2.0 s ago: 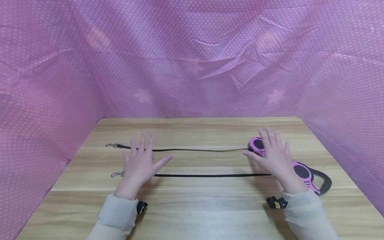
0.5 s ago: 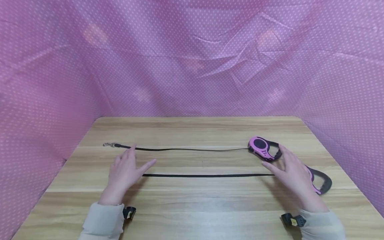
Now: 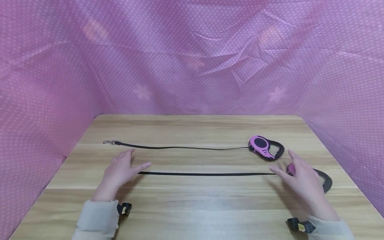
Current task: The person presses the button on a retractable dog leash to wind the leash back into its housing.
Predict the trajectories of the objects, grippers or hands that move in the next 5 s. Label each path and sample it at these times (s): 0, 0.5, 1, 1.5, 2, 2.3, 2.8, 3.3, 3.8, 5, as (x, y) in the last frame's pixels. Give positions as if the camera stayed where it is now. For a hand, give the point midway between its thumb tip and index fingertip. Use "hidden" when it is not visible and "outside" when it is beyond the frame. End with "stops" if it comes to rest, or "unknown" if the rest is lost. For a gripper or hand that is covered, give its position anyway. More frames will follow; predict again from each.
pink and black retractable dog leash: (306, 175) (306, 175) (300, 171) (303, 172) (296, 168) (293, 168) (291, 168) (293, 168) (293, 166) (293, 163)
left hand: (140, 155) (138, 162) (134, 170) (129, 171) (125, 170) (122, 168) (120, 169) (120, 170) (122, 168) (123, 154)
right hand: (278, 156) (286, 159) (288, 166) (297, 173) (290, 170) (287, 170) (288, 174) (292, 178) (288, 181) (293, 173)

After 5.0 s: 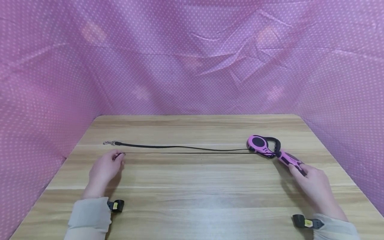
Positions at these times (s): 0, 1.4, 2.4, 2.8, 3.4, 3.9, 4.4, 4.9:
pink and black retractable dog leash: (290, 161) (293, 162) (286, 163) (286, 163) (285, 163) (284, 165) (282, 160) (280, 156)
left hand: (122, 155) (122, 153) (126, 159) (128, 160) (131, 162) (131, 162) (131, 161) (130, 159)
right hand: (291, 171) (291, 170) (286, 171) (286, 172) (284, 173) (281, 175) (280, 172) (279, 167)

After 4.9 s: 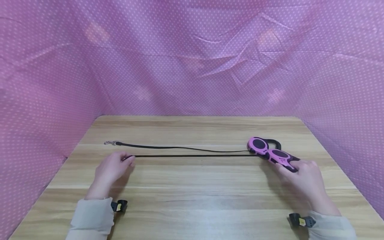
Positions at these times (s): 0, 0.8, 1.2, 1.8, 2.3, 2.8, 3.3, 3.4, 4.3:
pink and black retractable dog leash: (281, 158) (274, 150) (272, 148) (270, 148) (267, 148) (263, 150) (262, 150) (261, 150) (258, 152)
left hand: (131, 159) (135, 150) (137, 152) (140, 151) (142, 150) (145, 151) (146, 151) (146, 151) (150, 151)
right hand: (279, 169) (276, 161) (272, 159) (269, 157) (266, 157) (263, 156) (261, 158) (260, 158) (256, 160)

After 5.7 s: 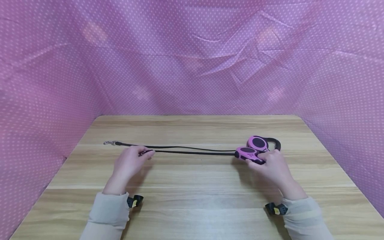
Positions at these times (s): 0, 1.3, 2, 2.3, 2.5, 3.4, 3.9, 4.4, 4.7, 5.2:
pink and black retractable dog leash: (251, 155) (247, 155) (246, 155) (246, 154) (245, 154) (244, 154) (245, 155) (243, 155) (242, 155) (240, 156)
left hand: (151, 152) (154, 152) (160, 153) (162, 155) (163, 155) (169, 159) (171, 158) (172, 162) stops
right hand: (251, 164) (249, 166) (249, 166) (248, 166) (247, 166) (247, 167) (247, 166) (246, 167) (245, 167) (243, 169)

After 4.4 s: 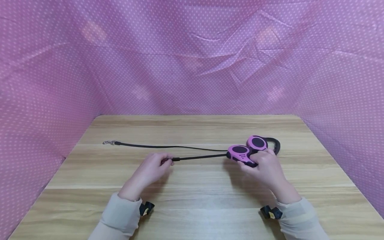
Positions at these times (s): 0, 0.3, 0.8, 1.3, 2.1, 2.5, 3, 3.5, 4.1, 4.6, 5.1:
pink and black retractable dog leash: (242, 154) (241, 155) (239, 156) (236, 158) (230, 161) (228, 163) (225, 165) (224, 166) (224, 167) stops
left hand: (171, 161) (171, 161) (173, 162) (176, 165) (182, 171) (183, 172) (186, 173) (186, 173) (186, 173) (188, 174) (189, 176)
right hand: (245, 166) (244, 167) (242, 168) (239, 169) (234, 174) (231, 176) (228, 177) (226, 178) (226, 179) stops

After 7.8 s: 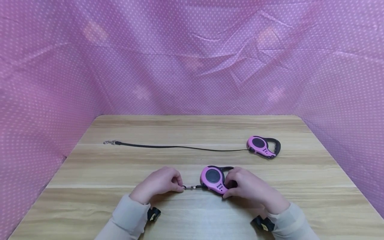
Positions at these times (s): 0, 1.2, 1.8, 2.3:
left hand: (180, 189) (152, 151) (141, 146) (136, 143)
right hand: (221, 192) (254, 152) (263, 146) (263, 148)

